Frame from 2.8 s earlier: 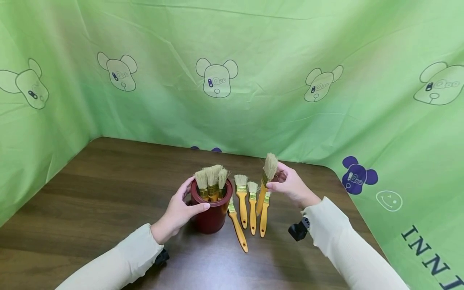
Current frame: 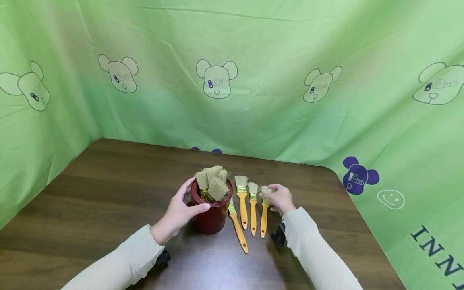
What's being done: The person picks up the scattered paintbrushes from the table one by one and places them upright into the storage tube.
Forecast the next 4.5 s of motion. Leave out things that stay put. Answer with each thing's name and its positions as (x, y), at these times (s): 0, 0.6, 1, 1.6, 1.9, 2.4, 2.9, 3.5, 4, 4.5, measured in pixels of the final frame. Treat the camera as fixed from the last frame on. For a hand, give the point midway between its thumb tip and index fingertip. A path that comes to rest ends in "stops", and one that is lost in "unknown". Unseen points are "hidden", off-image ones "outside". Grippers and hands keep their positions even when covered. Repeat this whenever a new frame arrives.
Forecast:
narrow yellow-handled paintbrush: (265, 210) (265, 210) (268, 212) (272, 199) (274, 190) (276, 171) (272, 154) (250, 154) (238, 151) (233, 158)
right hand: (277, 191) (278, 205) (279, 206) (282, 195) (284, 182) (290, 162) (285, 149) (263, 149) (251, 149) (246, 159)

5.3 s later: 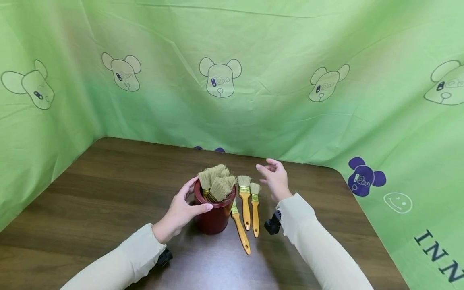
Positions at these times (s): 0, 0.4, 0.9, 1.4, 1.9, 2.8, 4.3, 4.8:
narrow yellow-handled paintbrush: (255, 209) (255, 209) (255, 209) (261, 208) (265, 191) (263, 152) (242, 175) (235, 182)
right hand: (274, 164) (270, 189) (266, 199) (270, 203) (273, 180) (279, 143) (259, 169) (252, 173)

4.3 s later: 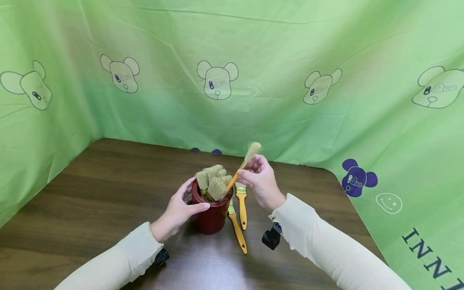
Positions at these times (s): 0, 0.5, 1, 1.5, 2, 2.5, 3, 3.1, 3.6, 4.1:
narrow yellow-handled paintbrush: (239, 173) (232, 180) hidden hidden hidden hidden hidden hidden hidden hidden
right hand: (256, 168) (248, 173) (257, 169) (259, 183) (258, 189) (257, 191) (255, 194) (254, 195) (255, 198) (257, 201)

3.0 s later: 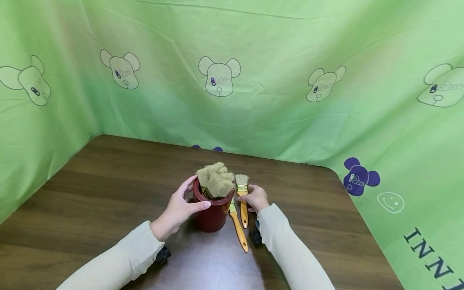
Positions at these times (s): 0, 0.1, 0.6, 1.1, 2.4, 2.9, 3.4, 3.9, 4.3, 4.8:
medium yellow-handled paintbrush: (243, 201) (243, 200) (244, 202) (247, 204) (253, 183) (256, 159) (264, 149) (259, 160) (245, 159) (235, 165)
right hand: (256, 193) (256, 193) (256, 197) (258, 200) (264, 179) (268, 154) (277, 145) (269, 155) (257, 156) (248, 162)

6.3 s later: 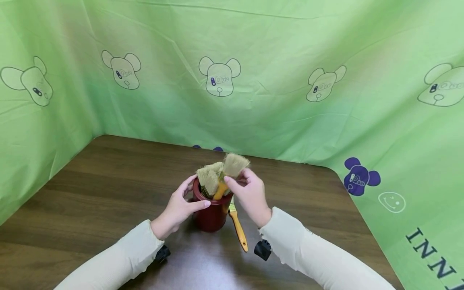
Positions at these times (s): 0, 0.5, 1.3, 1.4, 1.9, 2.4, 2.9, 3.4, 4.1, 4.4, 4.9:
yellow-handled paintbrush: (237, 222) (237, 222) (237, 222) (237, 221) (238, 223) (239, 220) (241, 208) (245, 198) (253, 172) (255, 170) (256, 166)
right hand: (240, 175) (258, 183) (244, 204) (244, 207) (243, 214) (243, 211) (250, 199) (254, 188) (265, 163) (269, 159) (271, 159)

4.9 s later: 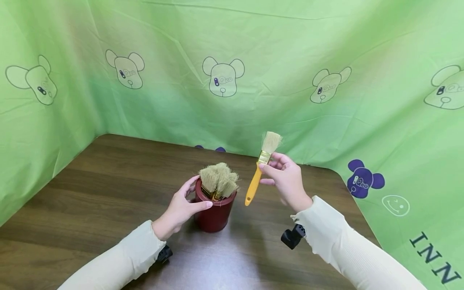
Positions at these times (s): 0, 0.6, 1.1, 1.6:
yellow-handled paintbrush: (260, 168) (245, 163) (237, 168) (232, 181)
right hand: (274, 161) (261, 161) (251, 167) (247, 176)

